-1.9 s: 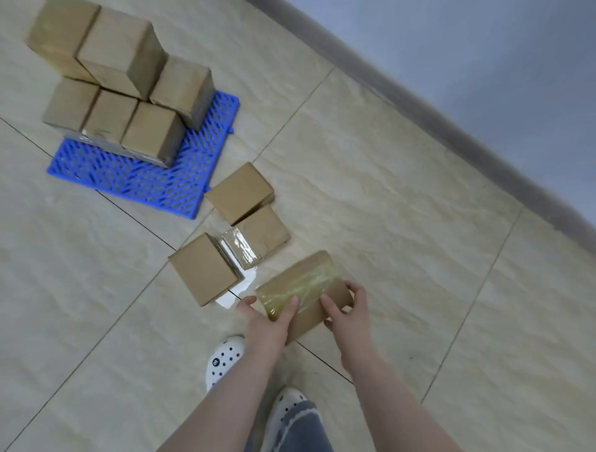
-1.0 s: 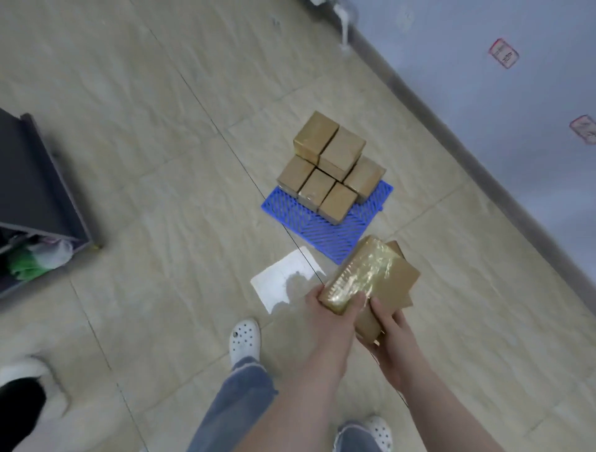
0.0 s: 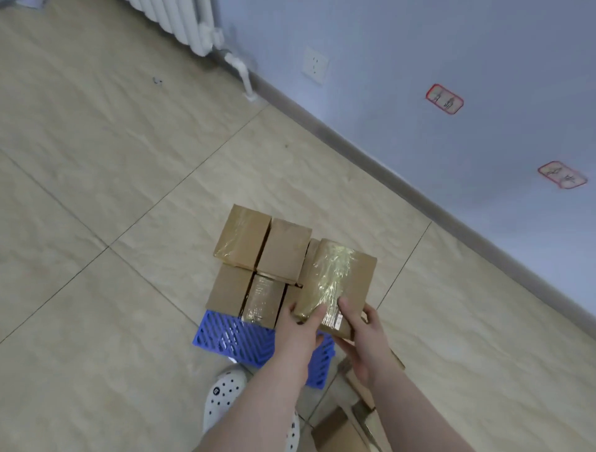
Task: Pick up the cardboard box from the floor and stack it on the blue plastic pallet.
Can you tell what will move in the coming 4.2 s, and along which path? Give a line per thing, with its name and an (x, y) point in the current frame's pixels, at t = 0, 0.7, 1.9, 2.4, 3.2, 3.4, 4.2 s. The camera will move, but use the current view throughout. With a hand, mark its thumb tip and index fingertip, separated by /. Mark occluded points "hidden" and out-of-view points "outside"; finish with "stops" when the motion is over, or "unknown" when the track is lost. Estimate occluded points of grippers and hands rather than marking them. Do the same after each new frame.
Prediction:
cardboard box with yellow tape: (335, 284) (323, 262) stops
plain brown cardboard box: (375, 370) (375, 370) (375, 370) (375, 370) (375, 370) (375, 370) (393, 362)
left hand: (326, 306)/(305, 305) (318, 275)/(310, 287) outside unknown
right hand: (338, 302)/(347, 300) (326, 268)/(328, 267) outside unknown

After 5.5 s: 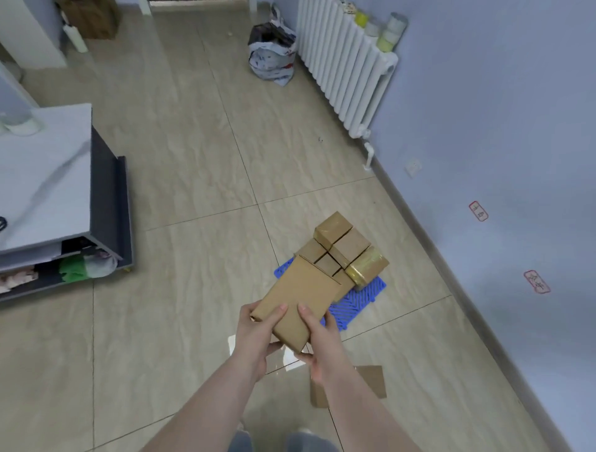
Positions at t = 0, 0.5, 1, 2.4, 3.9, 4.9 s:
plain brown cardboard box: (296, 302) (313, 242) (306, 231) (311, 248) stops
left hand: (288, 306)/(271, 304) (303, 233)/(289, 237) (300, 224)/(290, 228) (308, 236)/(298, 232) (408, 374)/(395, 365) (391, 376)/(377, 365)
right hand: (297, 307)/(306, 303) (312, 240)/(316, 246) (304, 220)/(317, 234) (319, 245)/(329, 257) (441, 445)/outside (411, 399)/(414, 415)

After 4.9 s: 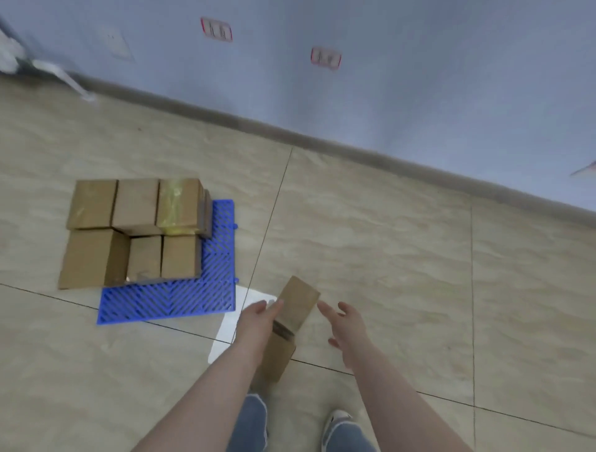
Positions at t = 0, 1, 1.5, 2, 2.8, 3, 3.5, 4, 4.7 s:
cardboard box with clear-taped end: (295, 306) (280, 285) (100, 341) (39, 305) (135, 256) stops
left hand: (283, 304)/(266, 303) (274, 295)/(252, 285) (58, 366)/(58, 346) outside/(2, 329) (125, 269)/(126, 291) (130, 271)/(128, 293) (126, 267)/(123, 292) (76, 255)/(87, 278) (230, 417)/(229, 441)
right hand: (319, 301)/(339, 303) (284, 295)/(296, 273) (80, 372)/(101, 340) outside/(44, 307) (119, 262)/(146, 256) (125, 265)/(152, 260) (130, 257)/(164, 258) (117, 265)/(144, 277) (312, 396)/(335, 386)

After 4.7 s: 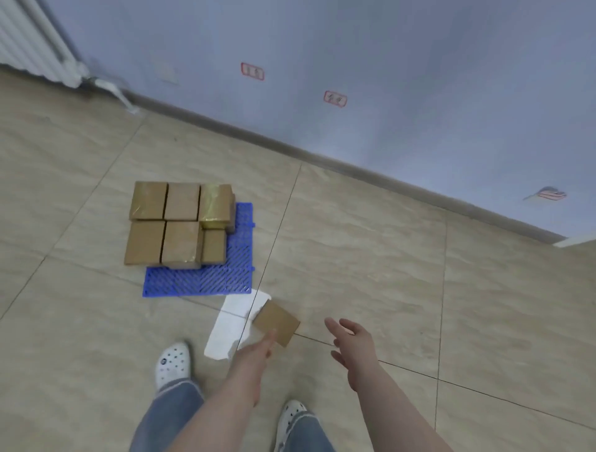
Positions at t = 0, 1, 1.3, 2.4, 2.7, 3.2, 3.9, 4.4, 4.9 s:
plain brown cardboard box: (277, 322) (278, 323) (279, 320) (224, 254) (228, 249) (222, 244) stops
left hand: (276, 331)/(273, 347) (266, 315)/(254, 309) (272, 316)/(256, 319) (203, 258)/(194, 267) (201, 259)/(199, 273) (180, 246)/(179, 257) (188, 248)/(185, 258) (192, 245)/(185, 255) (165, 204)/(140, 194)
right hand: (324, 320)/(336, 321) (285, 328)/(287, 331) (285, 321)/(291, 318) (215, 247)/(223, 247) (220, 242)/(227, 243) (218, 240)/(222, 239) (212, 240)/(223, 237) (219, 227)/(238, 222) (211, 207)/(229, 200)

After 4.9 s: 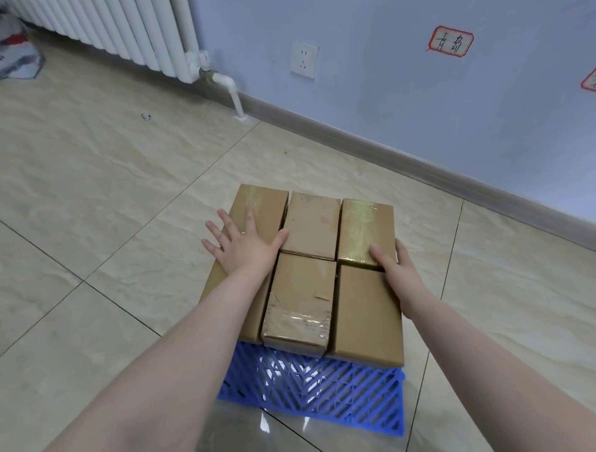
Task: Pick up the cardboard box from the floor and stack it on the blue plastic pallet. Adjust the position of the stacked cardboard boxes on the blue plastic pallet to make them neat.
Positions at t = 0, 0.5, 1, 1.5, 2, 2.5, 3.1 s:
cardboard box with clear-taped end: (300, 302) (300, 302) (300, 302) (300, 302) (300, 294) (301, 294) (299, 289)
left hand: (287, 226)/(246, 204) (288, 227)/(251, 199) (277, 284)/(202, 261) (251, 285)/(157, 306) (299, 310)/(280, 331) (309, 332)/(284, 335) (269, 355)/(253, 381)
right hand: (371, 243)/(391, 238) (367, 244)/(381, 238) (351, 313)/(373, 309) (375, 331)/(396, 352) (326, 332)/(314, 339) (317, 353)/(314, 364) (339, 386)/(335, 410)

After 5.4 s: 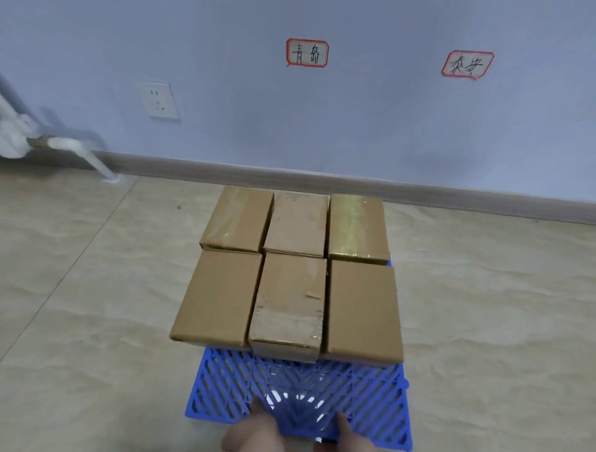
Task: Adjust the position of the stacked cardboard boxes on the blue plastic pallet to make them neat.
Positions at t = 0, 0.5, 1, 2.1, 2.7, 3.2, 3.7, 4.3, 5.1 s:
plain brown cardboard box: hidden hidden (250, 216) (246, 213) (253, 190) (247, 206) (255, 204) (249, 205) (249, 205)
cardboard box with clear-taped end: hidden hidden (312, 228) (304, 225) (303, 210) stops
plain brown cardboard box: hidden hidden (364, 225) (361, 225) (359, 212) stops
brown cardboard box with glossy tape: hidden hidden (262, 158) (260, 158) (263, 146) stops

